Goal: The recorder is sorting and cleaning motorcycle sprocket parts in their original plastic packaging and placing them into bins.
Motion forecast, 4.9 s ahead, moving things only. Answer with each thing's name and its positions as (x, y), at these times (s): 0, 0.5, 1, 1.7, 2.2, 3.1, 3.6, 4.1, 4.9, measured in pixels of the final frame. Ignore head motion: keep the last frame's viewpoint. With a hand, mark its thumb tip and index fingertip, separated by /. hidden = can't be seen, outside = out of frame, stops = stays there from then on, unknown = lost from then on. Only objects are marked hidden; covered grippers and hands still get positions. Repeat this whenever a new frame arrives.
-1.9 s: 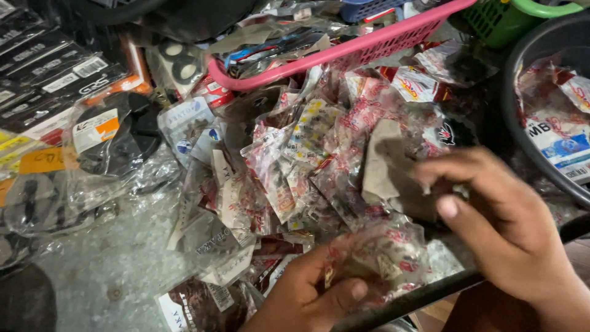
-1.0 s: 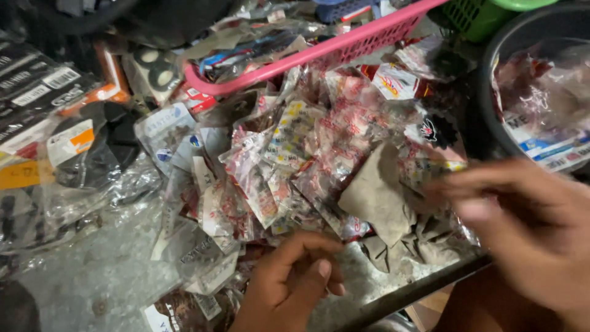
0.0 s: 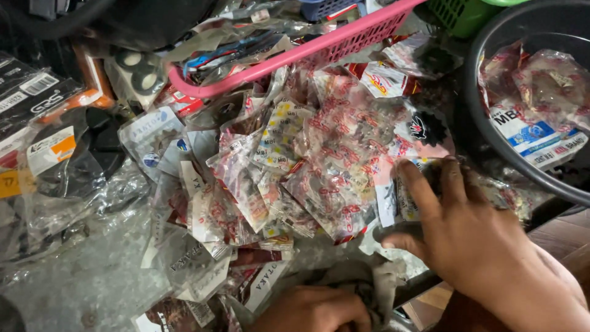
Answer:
grey-beige cloth rag: (369, 281) (371, 281) (374, 278) (365, 285) (365, 285) (365, 285) (353, 295) (310, 282) (334, 265)
orange and white sprocket packet: hidden hidden (432, 175) (393, 171) (418, 160) (289, 224) (290, 222) (347, 237) hidden
blue and white MBI sprocket packet: (406, 189) (422, 174) (469, 190) (365, 187) (456, 149) (346, 195) (350, 206) hidden hidden
clear red-printed packet with gold sprocket: (502, 196) (503, 198) (472, 232) (364, 326) (292, 271) hidden hidden hidden hidden
left hand: outside/(356, 331) outside/(361, 324) (343, 323)/(359, 318) (341, 318)/(325, 219) (307, 273)/(317, 231) (284, 254)/(287, 210) (280, 250)/(277, 205) (334, 285)/(325, 229) (340, 323)/(342, 244)
right hand: (391, 236)/(410, 163) (437, 206)/(415, 165) (466, 204)/(467, 159) (403, 218)/(381, 139) (443, 154)/(448, 113) (377, 228)/(372, 180) (385, 323)/(341, 291) (372, 305)/(345, 241) (386, 259)/(348, 213)

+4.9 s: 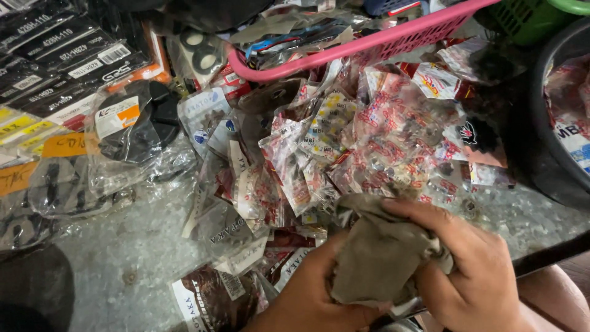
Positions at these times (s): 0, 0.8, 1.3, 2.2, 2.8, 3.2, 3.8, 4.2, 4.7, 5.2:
grey-beige cloth rag: (383, 254) (401, 254) (437, 260) (490, 250) (490, 250) (444, 269) (379, 288) (400, 286) (441, 192) (460, 183)
orange and white sprocket packet: hidden (371, 255) (394, 263) (506, 162) (571, 67) stops
blue and white MBI sprocket packet: hidden hidden hidden (372, 229) (371, 225) (387, 234) (372, 221) (385, 241) (403, 268) (399, 262)
clear red-printed packet with gold sprocket: hidden hidden hidden (316, 231) (315, 233) (318, 232) (333, 242) (344, 256) (332, 246) (329, 237)
left hand: (384, 310)/(385, 237) (386, 285)/(381, 231) (391, 298)/(392, 246) (351, 240)/(339, 203) (349, 241)/(338, 206) (354, 242)/(341, 208) (364, 254)/(355, 223) (362, 269)/(364, 238) (360, 256)/(357, 228) (356, 247)/(350, 219)
right hand: (431, 257)/(397, 206) (387, 278)/(372, 211) (430, 228)/(411, 201) (534, 168)/(519, 152) (478, 217)/(481, 187) (451, 305)/(421, 227) (401, 303)/(364, 223) (389, 291)/(384, 228) (449, 195)/(469, 140) (421, 271)/(415, 260)

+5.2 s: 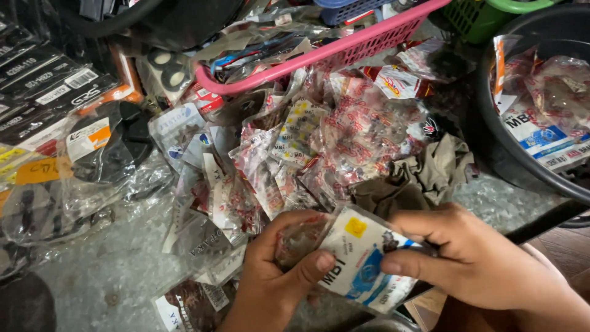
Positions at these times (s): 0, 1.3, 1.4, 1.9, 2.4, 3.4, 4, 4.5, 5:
grey-beige cloth rag: (419, 180) (422, 190) (420, 199) (324, 270) (363, 281) (405, 229) (348, 238) (433, 234) (364, 281)
blue and white MBI sprocket packet: (369, 260) (526, 99) stops
clear red-printed packet with gold sprocket: (301, 242) (343, 227) (343, 227) hidden hidden (358, 211) (314, 226) (340, 245) (345, 247)
left hand: (326, 250)/(322, 222) (286, 238)/(322, 202) (284, 238)/(322, 202) (302, 245)/(343, 208) (337, 278)/(358, 239) (336, 260)/(343, 215) (317, 250)/(336, 228) (309, 239)/(339, 225) (325, 266)/(361, 252)
right hand: (389, 267)/(385, 256) (392, 253)/(384, 204) (400, 246)/(386, 204) (392, 265)/(371, 235) (393, 278)/(339, 226) (442, 221)/(430, 188) (375, 324)/(371, 304) (429, 267)/(419, 230) (362, 298)/(347, 245)

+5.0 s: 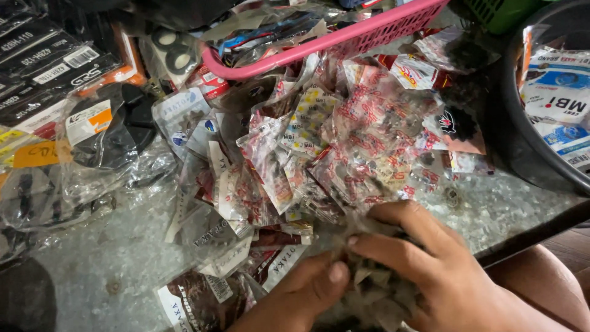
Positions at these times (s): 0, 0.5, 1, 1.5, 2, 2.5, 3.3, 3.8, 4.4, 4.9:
grey-beige cloth rag: (378, 281) (449, 226) (422, 202) (428, 194) (428, 194) (426, 188) (418, 222) stops
clear red-printed packet with gold sprocket: (355, 244) (364, 264) (352, 233) (372, 243) hidden hidden hidden hidden hidden hidden
clear red-printed sprocket packet: (376, 109) (376, 109) (376, 109) (376, 109) (376, 109) (376, 109) (376, 109) (362, 116) (391, 128) (355, 195)
clear red-printed sprocket packet: hidden hidden hidden hidden hidden hidden (380, 156) (397, 150) (421, 140) (390, 218)
left hand: (335, 264)/(371, 250) (358, 289)/(376, 238) (343, 258)/(349, 220) (355, 272)/(357, 231) (328, 243)/(339, 231) (338, 254)/(349, 249) (342, 258)/(354, 256) (343, 260)/(355, 257) (341, 256)/(353, 252) (337, 270)/(331, 194)
right hand: (372, 297)/(359, 243) (441, 222)/(439, 181) (427, 242)/(409, 157) (408, 267)/(388, 251) (542, 178)/(535, 165) (397, 225)/(398, 206) (432, 210)/(414, 161) (417, 201)/(392, 145) (442, 162)/(445, 113) (458, 208)/(420, 172)

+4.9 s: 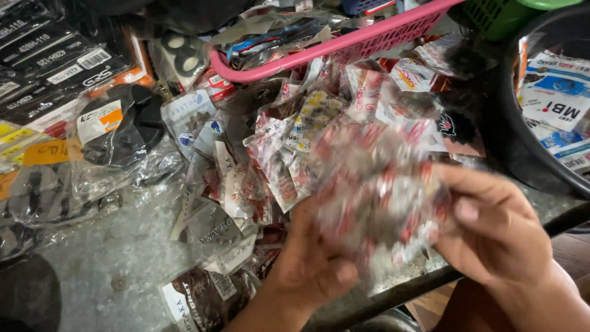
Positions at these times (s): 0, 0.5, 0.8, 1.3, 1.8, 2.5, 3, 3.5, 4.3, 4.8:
grey-beige cloth rag: (425, 221) (425, 221) (432, 216) (462, 206) (362, 262) (380, 244) (398, 157) (455, 185) (342, 234) (352, 213)
clear red-printed sprocket packet: (369, 189) (329, 218) (328, 220) (339, 221) (317, 222) (321, 226) (318, 211) (342, 222) (334, 194) (352, 191)
clear red-printed sprocket packet: (396, 217) (339, 181) (360, 188) (379, 243) hidden hidden hidden hidden (398, 241) (398, 241)
left hand: (346, 264)/(339, 192) (337, 243)/(349, 195) (321, 231)/(336, 202) (331, 231)/(342, 219) (344, 252)/(352, 233) (347, 257)/(347, 220) (315, 229)/(311, 196) (325, 235)/(331, 210) (294, 244)/(323, 224) (300, 246)/(333, 214)
right hand: (464, 209)/(426, 173) (417, 224)/(422, 188) (435, 271)/(405, 208) (481, 230)/(469, 175) (395, 293)/(335, 233) (402, 263)/(359, 198) (416, 188)/(418, 101) (427, 169)/(428, 160) (325, 303)/(301, 261) (333, 263)/(313, 222)

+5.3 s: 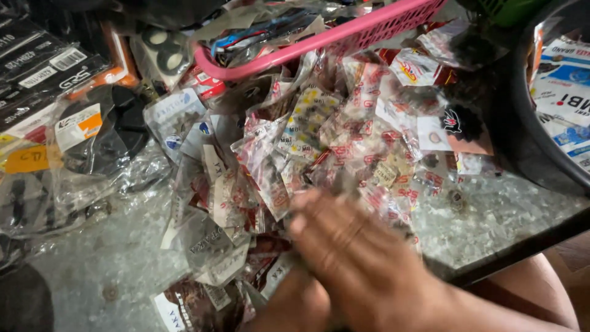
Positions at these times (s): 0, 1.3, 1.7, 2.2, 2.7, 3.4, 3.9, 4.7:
grey-beige cloth rag: (346, 221) (423, 225) (444, 279) (479, 271) (451, 299) (475, 219) (367, 210) (385, 200)
clear red-printed sprocket packet: (369, 203) (342, 249) (372, 256) outside stops
clear red-printed sprocket packet: (396, 254) (396, 254) (396, 254) (396, 254) (376, 249) (371, 245) (389, 205) (342, 245)
left hand: (312, 282)/(349, 215) (302, 250)/(302, 220) (324, 259)/(339, 241) (318, 245)/(335, 240) (333, 259)/(341, 254) (351, 275)/(353, 228) (342, 285)/(353, 247) (318, 262)/(337, 236)
right hand: (329, 257)/(311, 220) (419, 199)/(400, 169) (411, 301)/(406, 294) (473, 227)/(468, 192) (388, 245)/(385, 196) (460, 209)/(485, 187) (336, 308)/(325, 271) (384, 271)/(358, 245)

